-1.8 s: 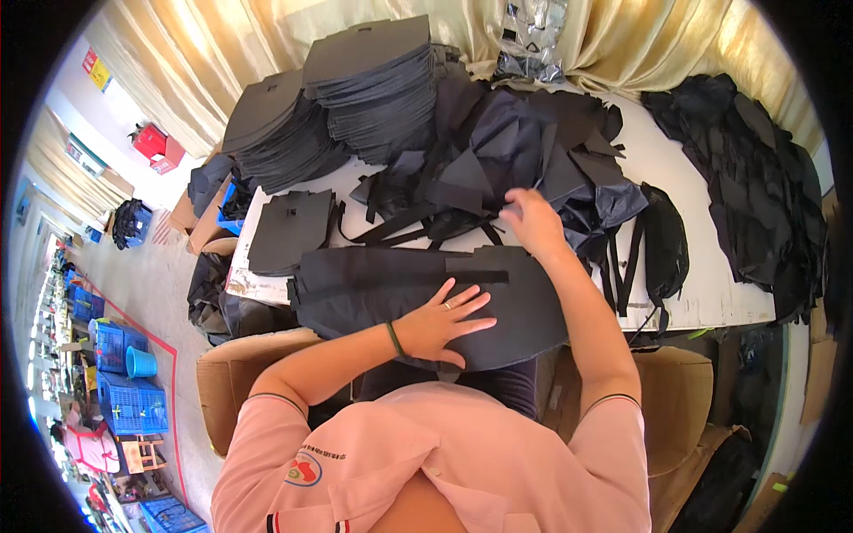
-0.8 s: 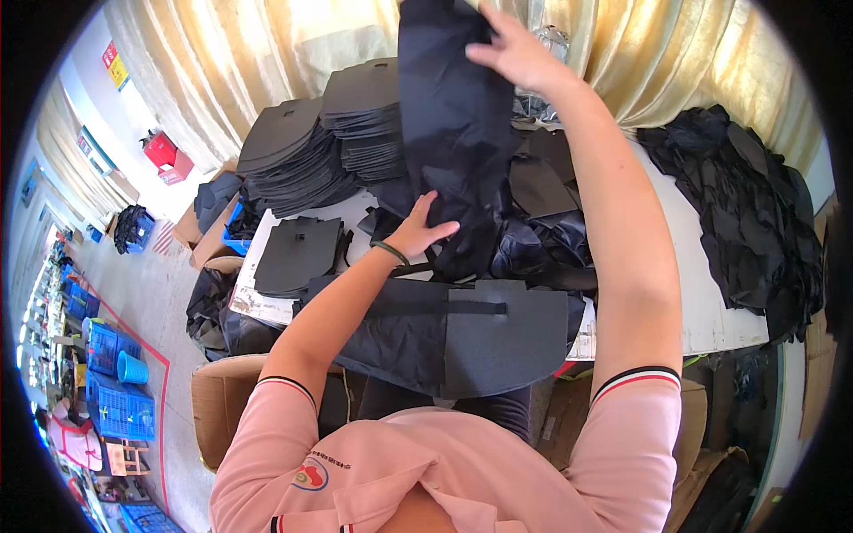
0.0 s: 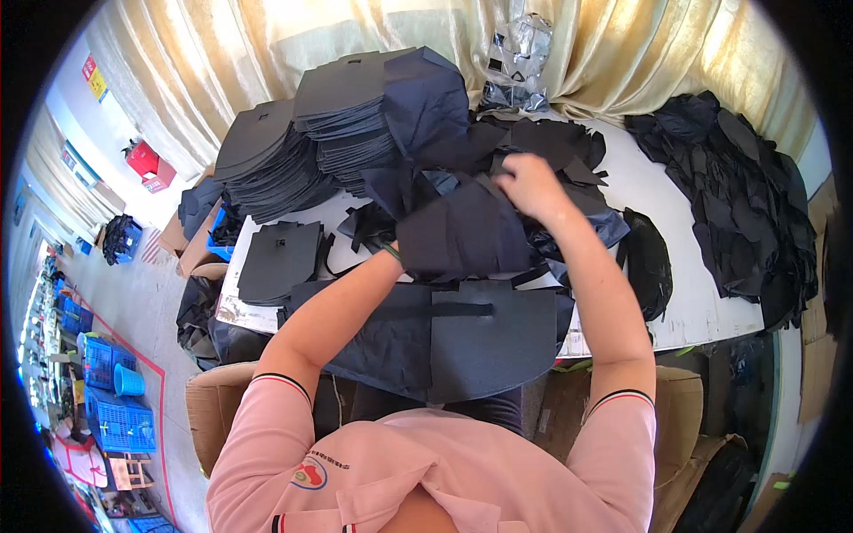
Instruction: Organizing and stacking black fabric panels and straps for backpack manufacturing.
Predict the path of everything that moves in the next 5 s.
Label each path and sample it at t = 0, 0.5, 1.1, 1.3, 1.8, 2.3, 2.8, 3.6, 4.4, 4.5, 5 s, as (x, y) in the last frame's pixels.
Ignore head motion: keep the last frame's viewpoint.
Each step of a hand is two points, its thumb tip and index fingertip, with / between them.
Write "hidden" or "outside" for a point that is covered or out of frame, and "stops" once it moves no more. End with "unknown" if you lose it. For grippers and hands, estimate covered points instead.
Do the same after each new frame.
black fabric panel: (462, 229) (349, 187) (362, 246) (343, 236) (371, 272) (404, 373) (413, 338) (385, 350) stops
black webbing strap: hidden hidden hidden hidden hidden (369, 263) (369, 263) (380, 284) (391, 322) (389, 321) (385, 275)
dark gray slotted foam panel: (280, 260) (280, 260) (280, 260) (280, 260) (280, 260) (280, 260) (280, 260) (280, 260) (280, 255) (275, 253) (333, 264)
left hand: (470, 232)/(479, 200) (334, 177)/(357, 166) (389, 280)/(366, 261) (367, 219)/(351, 203) (270, 261)/(273, 246) (298, 356)/(285, 343) (334, 319)/(322, 308) (371, 307)/(367, 289) (311, 265)/(300, 253) (289, 261)/(286, 250) (297, 296)/(303, 272)
right hand: (499, 178)/(507, 173) (460, 183)/(466, 146) (404, 182)/(395, 171) (372, 227)/(384, 213) (490, 362)/(493, 347) (526, 352)/(532, 338) (485, 364)/(470, 316) (388, 312)/(379, 271) (381, 315)/(381, 314) (381, 313)/(382, 312) (393, 273)/(398, 273)

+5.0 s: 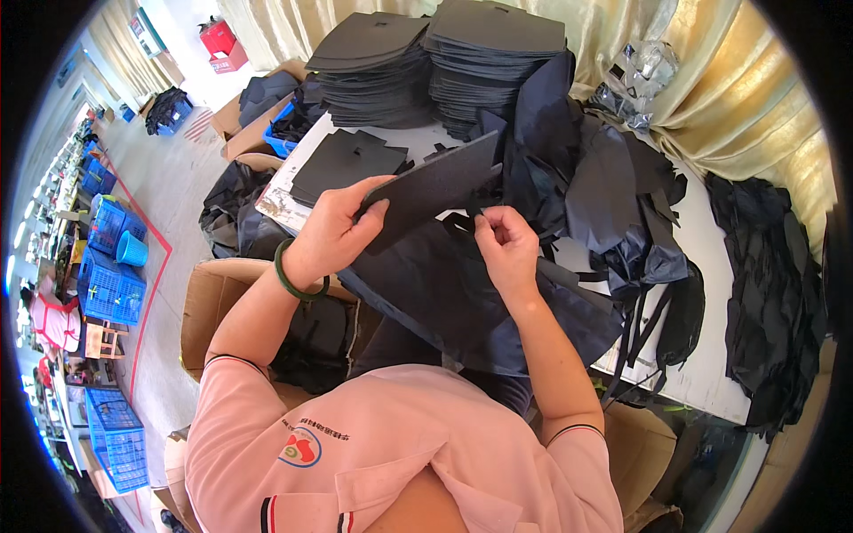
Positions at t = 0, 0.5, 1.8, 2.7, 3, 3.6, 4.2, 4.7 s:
black webbing strap: (464, 221) (467, 231) (422, 260) (480, 293) (507, 283) stops
dark gray slotted foam panel: (433, 189) (469, 245) (527, 320) (527, 327) (530, 321) (525, 329) stops
black fabric panel: (602, 189) (602, 189) (602, 189) (602, 189) (602, 189) (606, 187) (516, 255) (445, 220)
left hand: (384, 208)/(397, 186) (404, 271)/(434, 244) (332, 201)/(325, 180) (526, 311)/(553, 298) (539, 295)/(562, 269) (507, 290)/(529, 261) (489, 227)/(515, 202) (413, 177)/(436, 148)
right hand: (479, 222)/(483, 224) (486, 244)/(486, 242) (560, 309)/(566, 275) (562, 310)/(570, 280) (566, 308)/(574, 276) (586, 228)/(588, 225) (449, 362)/(447, 345) (517, 249)/(529, 186)

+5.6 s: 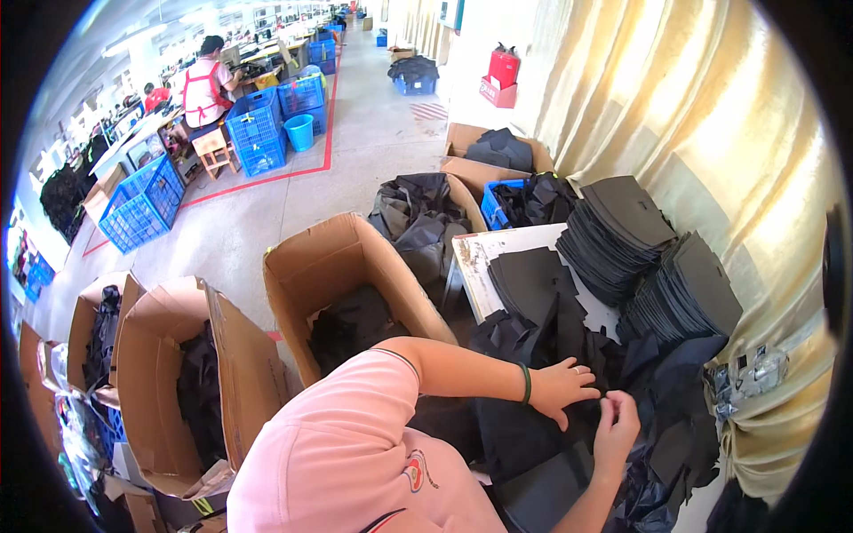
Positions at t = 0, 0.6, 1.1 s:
left hand: (570, 424)/(599, 393) (576, 372)/(577, 366) (571, 378)/(579, 370)
right hand: (611, 403)/(614, 399) (601, 420)/(608, 414) (591, 429)/(599, 421)

